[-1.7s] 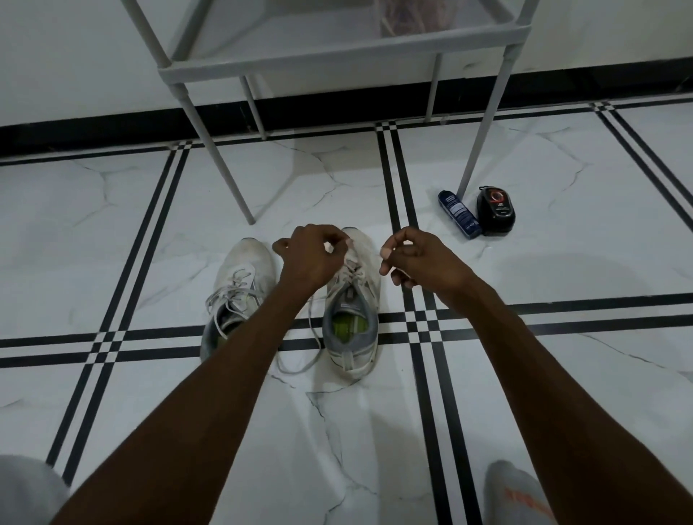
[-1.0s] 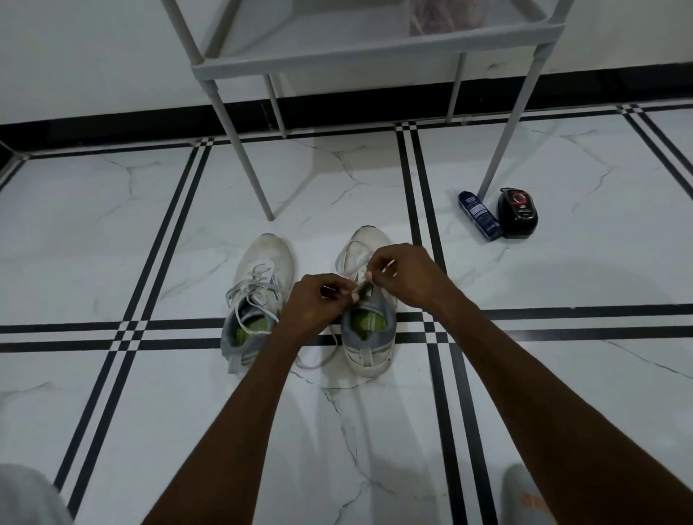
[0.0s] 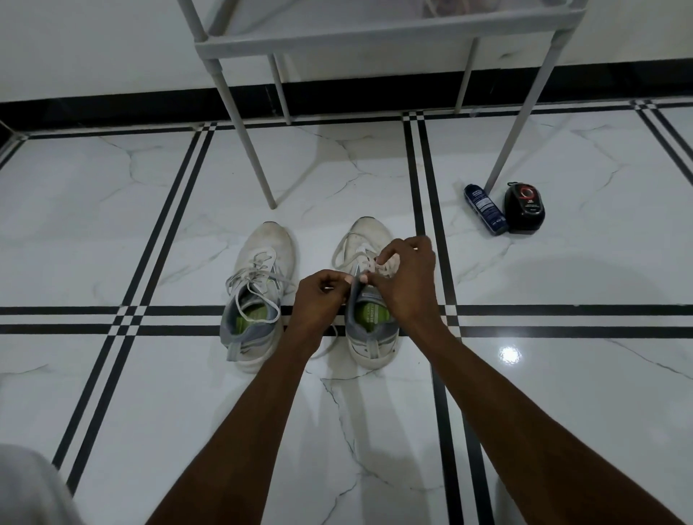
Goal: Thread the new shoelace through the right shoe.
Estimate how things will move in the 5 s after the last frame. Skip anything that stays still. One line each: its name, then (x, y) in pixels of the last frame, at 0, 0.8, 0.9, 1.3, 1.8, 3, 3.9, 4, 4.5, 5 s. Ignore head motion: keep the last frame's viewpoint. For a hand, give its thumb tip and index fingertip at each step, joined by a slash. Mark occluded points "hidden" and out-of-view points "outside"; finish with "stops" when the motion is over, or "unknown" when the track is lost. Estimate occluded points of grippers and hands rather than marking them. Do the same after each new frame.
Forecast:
white shoelace: (358, 271) (364, 267) (363, 273) (349, 271) (347, 278) (317, 268) (314, 255) (319, 251) (376, 263) (382, 264)
left hand: (348, 279)/(349, 282) (351, 271)/(350, 254) (362, 277)/(364, 276) (319, 262)/(306, 231) (322, 270)/(328, 279) (306, 243)/(308, 271) (290, 236)/(283, 245) (301, 234)/(294, 243) (364, 261)/(365, 262) (383, 274)/(382, 273)
right hand: (363, 271)/(376, 265) (370, 277)/(370, 287) (371, 277)/(369, 284) (374, 277)/(371, 282) (375, 280)/(372, 286) (317, 263)/(313, 250) (325, 259)/(325, 259) (330, 261)/(328, 253) (386, 278)/(389, 274) (402, 277)/(396, 280)

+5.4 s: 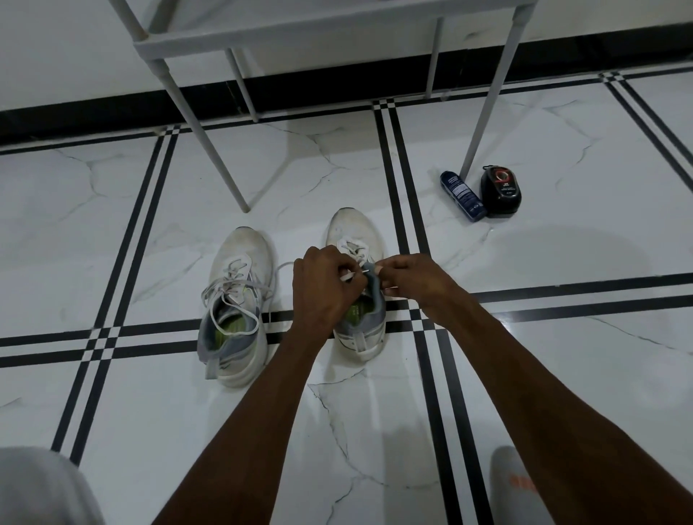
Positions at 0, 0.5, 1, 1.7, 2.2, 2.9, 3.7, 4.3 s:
white sneaker (right foot): (361, 285) (360, 283) (354, 277) (350, 272) (352, 272) (352, 272) (350, 282) (350, 282)
white shoelace: (361, 261) (361, 258) (357, 257) (358, 261) (357, 262) (371, 265) (353, 253) (349, 253)
left hand: (362, 271)/(360, 272) (358, 270)/(357, 274) (357, 270)/(350, 274) (362, 280)/(357, 304) (363, 278)/(356, 305) (360, 280)/(359, 302) (340, 257)/(332, 267) (318, 220)/(329, 225)
right hand: (376, 269)/(373, 273) (369, 268)/(369, 273) (368, 262)/(368, 269) (406, 244)/(397, 255) (379, 270)/(376, 276) (415, 272)/(420, 275) (362, 253)/(360, 266) (379, 218)/(375, 219)

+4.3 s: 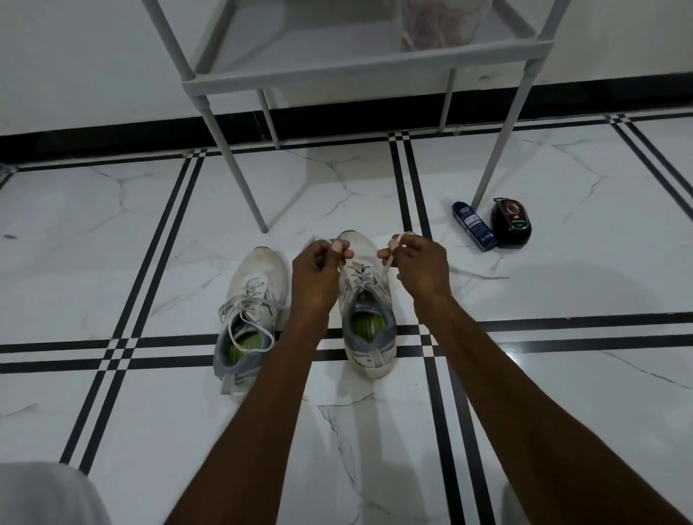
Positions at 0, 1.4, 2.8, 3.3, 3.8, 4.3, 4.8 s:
white shoelace: (364, 276) (365, 268) (365, 280) (363, 284) (366, 289) (361, 263) (352, 202)
left hand: (336, 243)/(347, 248) (358, 269)/(367, 264) (311, 292)/(326, 295) (342, 281)/(342, 296) (341, 286)/(343, 301) (318, 207)/(337, 212) (308, 79)/(336, 94)
right hand: (394, 244)/(390, 245) (369, 258)/(371, 259) (400, 283)/(399, 285) (386, 281)/(385, 287) (399, 282)/(399, 288) (381, 182)/(363, 194) (365, 49)/(343, 69)

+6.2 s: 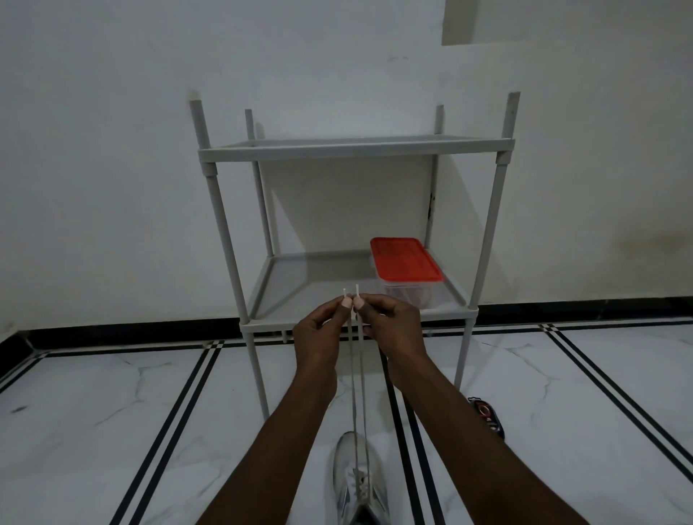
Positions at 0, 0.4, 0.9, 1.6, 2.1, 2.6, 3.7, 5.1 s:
white shoelace: (358, 406) (360, 405) (363, 481) (364, 501) (362, 500) (362, 503) (362, 490) (359, 493)
left hand: (349, 302)/(349, 294) (349, 302)/(349, 294) (322, 379)/(321, 380) (350, 500)/(353, 503) (354, 513)/(343, 509) (341, 514)/(342, 517) (351, 476)/(359, 457) (354, 495)/(358, 473)
right hand: (355, 299)/(353, 294) (356, 300)/(354, 295) (389, 375)/(389, 374) (375, 510)/(377, 509) (377, 504)/(378, 507) (382, 512)/(390, 524) (364, 475)/(372, 473) (360, 486)/(365, 482)

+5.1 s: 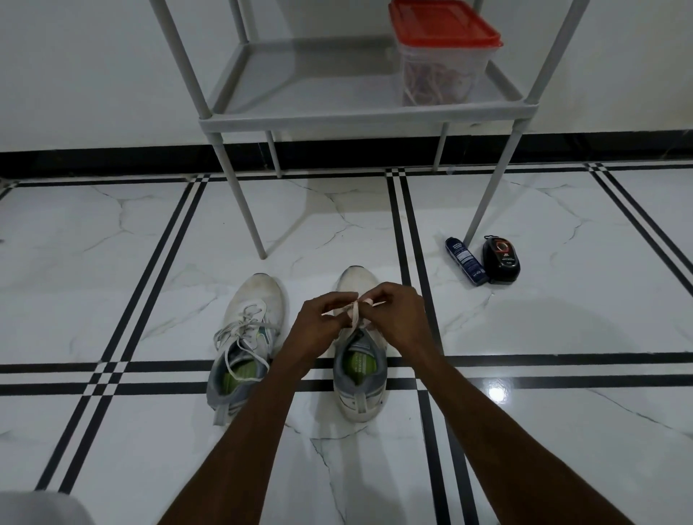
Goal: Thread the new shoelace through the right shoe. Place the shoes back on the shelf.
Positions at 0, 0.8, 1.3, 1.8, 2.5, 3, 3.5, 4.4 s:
white sneaker (right foot): (360, 344) (360, 344) (360, 344) (360, 344) (360, 344) (360, 344) (354, 342) (366, 312)
white sneaker (left foot): (246, 347) (246, 347) (246, 347) (246, 347) (246, 347) (246, 347) (292, 351) (319, 313)
white shoelace: (356, 313) (361, 320) (361, 321) (360, 321) (359, 323) (359, 321) (348, 78) (348, 78)
left hand: (351, 314)/(357, 296) (311, 328)/(311, 330) (319, 334)/(320, 319) (323, 321)/(325, 316) (347, 327)/(344, 326) (311, 304)/(297, 297) (311, 314)/(291, 315) (306, 333)/(299, 312)
right hand: (358, 307)/(363, 303) (404, 326)/(412, 325) (408, 333)/(408, 329) (405, 330)/(408, 326) (375, 329)/(375, 326) (376, 328)/(383, 322) (353, 335)/(373, 317) (372, 324)/(387, 296)

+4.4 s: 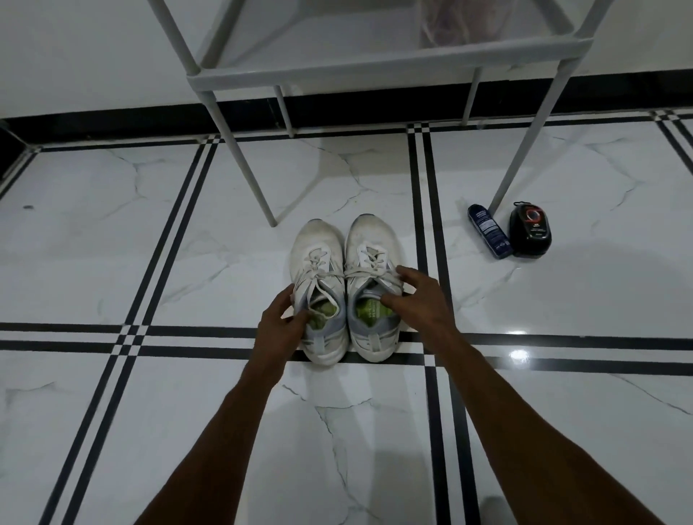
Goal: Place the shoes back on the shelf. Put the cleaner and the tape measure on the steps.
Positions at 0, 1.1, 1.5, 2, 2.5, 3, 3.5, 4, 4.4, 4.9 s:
white sneaker (right foot): (372, 288) hidden hidden outside outside outside hidden hidden hidden hidden
white sneaker (left foot): (318, 291) hidden hidden outside outside outside hidden hidden hidden hidden
blue spray cleaner bottle: (489, 231) (489, 231) (489, 231) (489, 231) (489, 231) (489, 231) (489, 231) (484, 227) (487, 239) (684, 34)
black case with red label (tape measure): (530, 229) (530, 229) (530, 229) (530, 229) (530, 229) (530, 229) (530, 229) (528, 220) (545, 214) outside

